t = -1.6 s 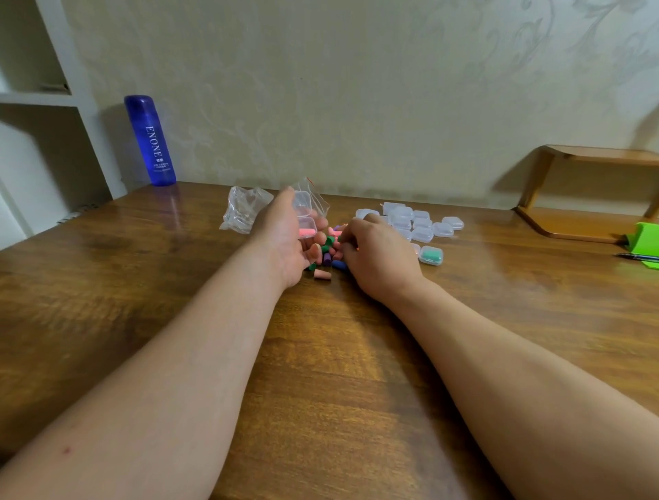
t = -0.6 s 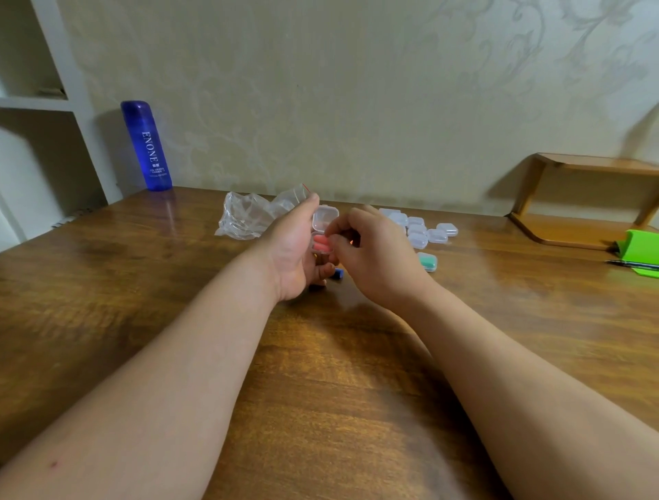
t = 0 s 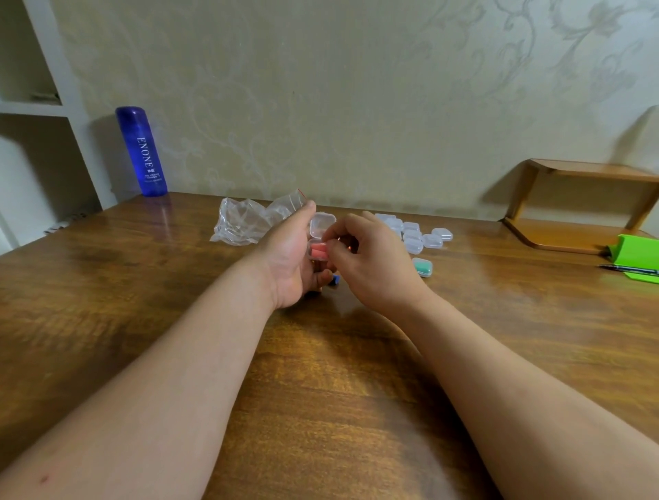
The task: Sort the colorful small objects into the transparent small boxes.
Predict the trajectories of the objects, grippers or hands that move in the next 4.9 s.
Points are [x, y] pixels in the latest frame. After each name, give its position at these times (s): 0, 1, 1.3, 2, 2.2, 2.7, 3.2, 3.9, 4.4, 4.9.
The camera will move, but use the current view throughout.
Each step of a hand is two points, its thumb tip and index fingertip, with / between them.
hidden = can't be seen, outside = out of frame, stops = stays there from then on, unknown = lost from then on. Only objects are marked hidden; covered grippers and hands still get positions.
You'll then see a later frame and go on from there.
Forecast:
small clear plastic box: [320, 238] [327, 240] [332, 243] [357, 226] [422, 214] [444, 268] hidden hidden hidden hidden
small clear plastic box: hidden hidden hidden hidden hidden hidden [374, 242] [352, 228] [367, 228] [366, 239]
pink foam earplug: [318, 255] [327, 243] [336, 238] [358, 228] [422, 216] [444, 270] hidden hidden hidden hidden
pink foam earplug: [319, 247] [327, 237] [336, 233] [357, 224] [422, 212] [444, 266] hidden hidden hidden hidden
left hand: [315, 204]/[346, 231] [331, 225]/[346, 231] [334, 232]/[346, 239] [344, 222]/[356, 232] [346, 215]/[350, 218] [359, 232]/[363, 222] [321, 210]/[339, 212] [295, 198]/[322, 211] [356, 221]/[369, 230] [358, 239]/[373, 232]
right hand: [333, 240]/[326, 241] [325, 239]/[339, 225] [321, 261]/[336, 207] [355, 229]/[359, 224] [415, 211]/[426, 200] [438, 265]/[440, 254] [437, 253]/[442, 237] [358, 233]/[345, 218] [360, 239]/[365, 215] [368, 239]/[365, 225]

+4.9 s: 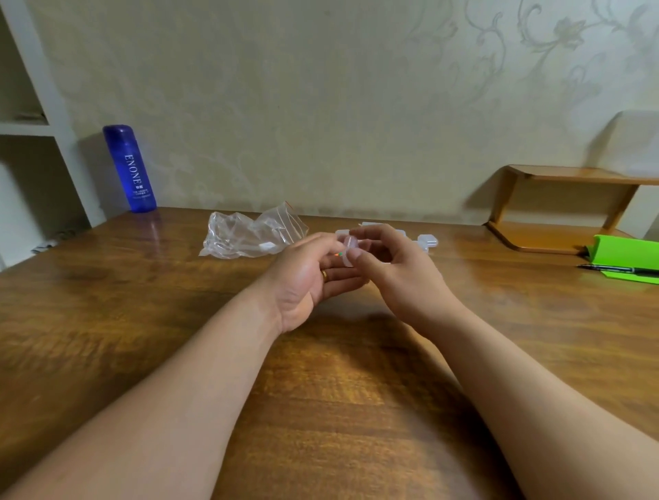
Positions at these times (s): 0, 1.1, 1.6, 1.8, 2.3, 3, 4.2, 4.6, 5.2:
small clear plastic box: [349, 250] [361, 263] [359, 269] [359, 269] [359, 269] [355, 275] [360, 255] [363, 265] [287, 241]
left hand: [343, 249]/[358, 242] [363, 256]/[366, 248] [360, 264]/[364, 256] [361, 265]/[363, 256] [359, 266]/[363, 257] [354, 271]/[359, 264] [341, 234]/[356, 239] [356, 285]/[373, 265] [279, 219]/[315, 238]
right hand: [352, 250]/[350, 235] [364, 241]/[357, 256] [361, 253]/[356, 261] [359, 252]/[356, 261] [359, 256]/[358, 262] [358, 262]/[359, 262] [371, 240]/[358, 245] [379, 229]/[369, 243] [365, 233]/[353, 243]

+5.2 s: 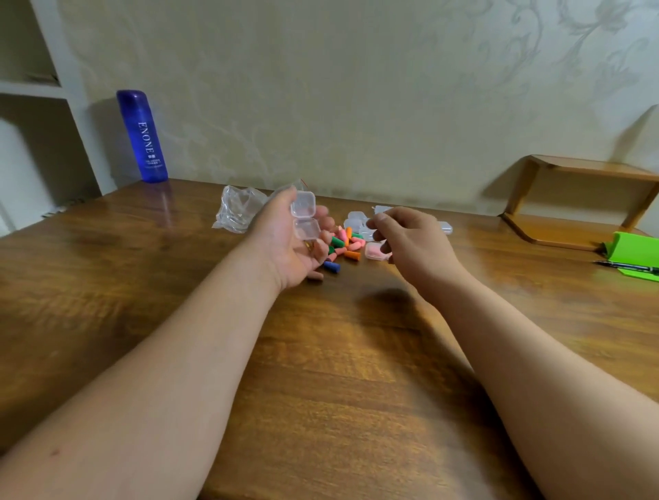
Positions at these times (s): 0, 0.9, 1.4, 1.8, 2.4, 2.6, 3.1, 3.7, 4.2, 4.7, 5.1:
small clear plastic box: [305, 215] [292, 212] [281, 208] [281, 207] [305, 220] [321, 225] [322, 225] [281, 211] [293, 215] [330, 229] [331, 230]
green foam earplug: hidden [303, 265] [303, 265] [298, 264] [348, 212] [326, 219] [322, 240] [283, 227] [295, 230] [329, 245] [329, 247]
green foam earplug: hidden hidden hidden hidden hidden hidden hidden [322, 268] [335, 249] [331, 224] [328, 236]
left hand: [296, 193]/[331, 215] [282, 193]/[312, 210] [272, 189]/[301, 205] [272, 188]/[300, 205] [295, 197]/[325, 220] [313, 200]/[345, 220] [315, 201]/[346, 221] [269, 193]/[298, 209] [283, 197]/[314, 214] [323, 203]/[349, 223] [324, 204]/[351, 225]
right hand: [382, 213]/[369, 223] [330, 250]/[327, 244] [316, 248]/[311, 239] [305, 256]/[304, 249] [362, 212]/[355, 209] [340, 217]/[333, 216] [335, 221]/[325, 223] [327, 268]/[327, 264] [347, 246]/[343, 247] [348, 227]/[343, 227] [344, 235]/[338, 236]

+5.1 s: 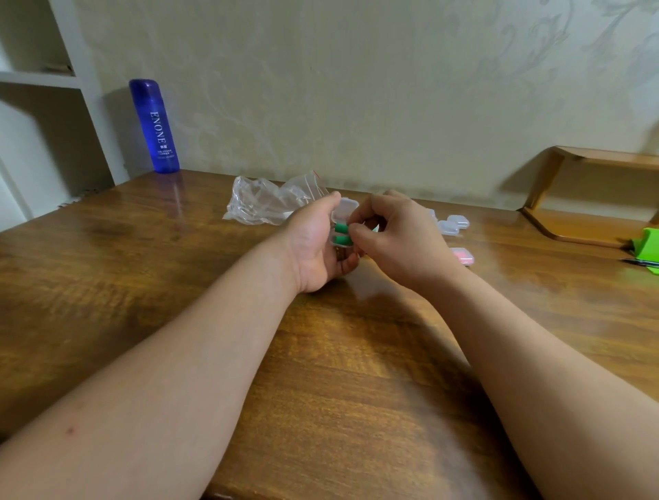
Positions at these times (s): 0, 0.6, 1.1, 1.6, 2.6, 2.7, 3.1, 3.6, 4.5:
small clear plastic box: [344, 223] [347, 223] [342, 225] [349, 229] [462, 269] [460, 269] [467, 273] stops
green foam earplug: [342, 240] [347, 241] [342, 228] [385, 244] [461, 271] [459, 272] [467, 275] stops
green foam earplug: [341, 229] [346, 233] [342, 223] [384, 239] [461, 268] [458, 268] [466, 270] stops
left hand: [338, 196]/[365, 218] [338, 192]/[371, 220] [345, 213]/[371, 215] [362, 223]/[380, 217] [358, 202]/[362, 214] [357, 200]/[362, 212] [339, 190]/[352, 203] [337, 191]/[351, 203] [386, 223]/[390, 220]
right hand: [358, 228]/[352, 229] [375, 199]/[360, 208] [341, 233]/[356, 219] [350, 235]/[353, 203] [460, 277]/[448, 256] [456, 273]/[452, 249] [429, 225]/[426, 213] [393, 238]/[409, 231] [391, 230]/[390, 208]

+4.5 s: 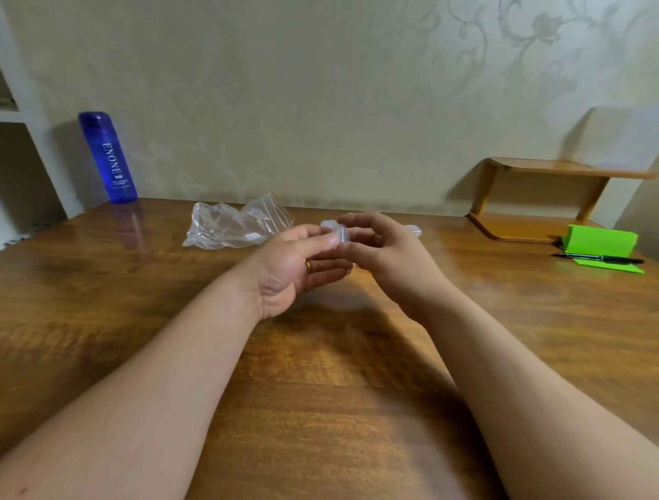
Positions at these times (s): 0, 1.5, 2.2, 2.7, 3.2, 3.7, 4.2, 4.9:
small clear plastic box: [339, 235] [340, 253] [355, 256] [273, 224] [265, 225] [270, 227] [272, 231] [284, 230]
pink foam earplug: hidden hidden hidden hidden hidden hidden [342, 220] [280, 246]
left hand: [338, 239]/[342, 236] [344, 256]/[352, 248] [358, 278]/[372, 263] [269, 205]/[300, 224] [272, 211]/[290, 219] [273, 213]/[292, 225] [273, 216]/[296, 229] [283, 214]/[307, 234]
right hand: [343, 245]/[341, 225] [344, 246]/[354, 250] [370, 236]/[363, 246] [363, 230]/[355, 239] [333, 242]/[314, 238] [311, 254]/[304, 251] [338, 221]/[329, 209] [283, 241]/[288, 244]

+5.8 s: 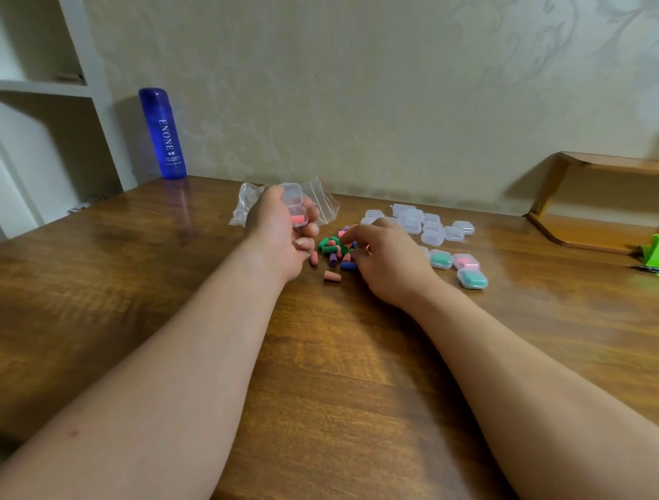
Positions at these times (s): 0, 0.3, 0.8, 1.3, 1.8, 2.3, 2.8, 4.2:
small clear plastic box: [293, 205] [289, 202] [290, 203] [336, 218] [341, 215] [346, 218] [335, 228] [434, 238]
pink foam earplug: [298, 220] [293, 216] [295, 218] [335, 234] [335, 237] [343, 235] [335, 232] [434, 241]
pink foam earplug: [314, 258] [313, 260] [328, 237] [345, 212] [335, 225] [346, 228] [335, 227] [434, 236]
left hand: [286, 195]/[312, 203] [281, 194]/[307, 202] [282, 198]/[309, 205] [328, 206]/[354, 223] [335, 205]/[362, 228] [341, 201]/[364, 222] [338, 205]/[363, 222] [357, 206]/[361, 205]
right hand: [359, 246]/[339, 233] [317, 249]/[307, 235] [327, 248]/[319, 243] [350, 208]/[356, 211] [338, 221]/[341, 224] [376, 191]/[365, 203] [334, 230]/[345, 223] [431, 241]/[430, 221]

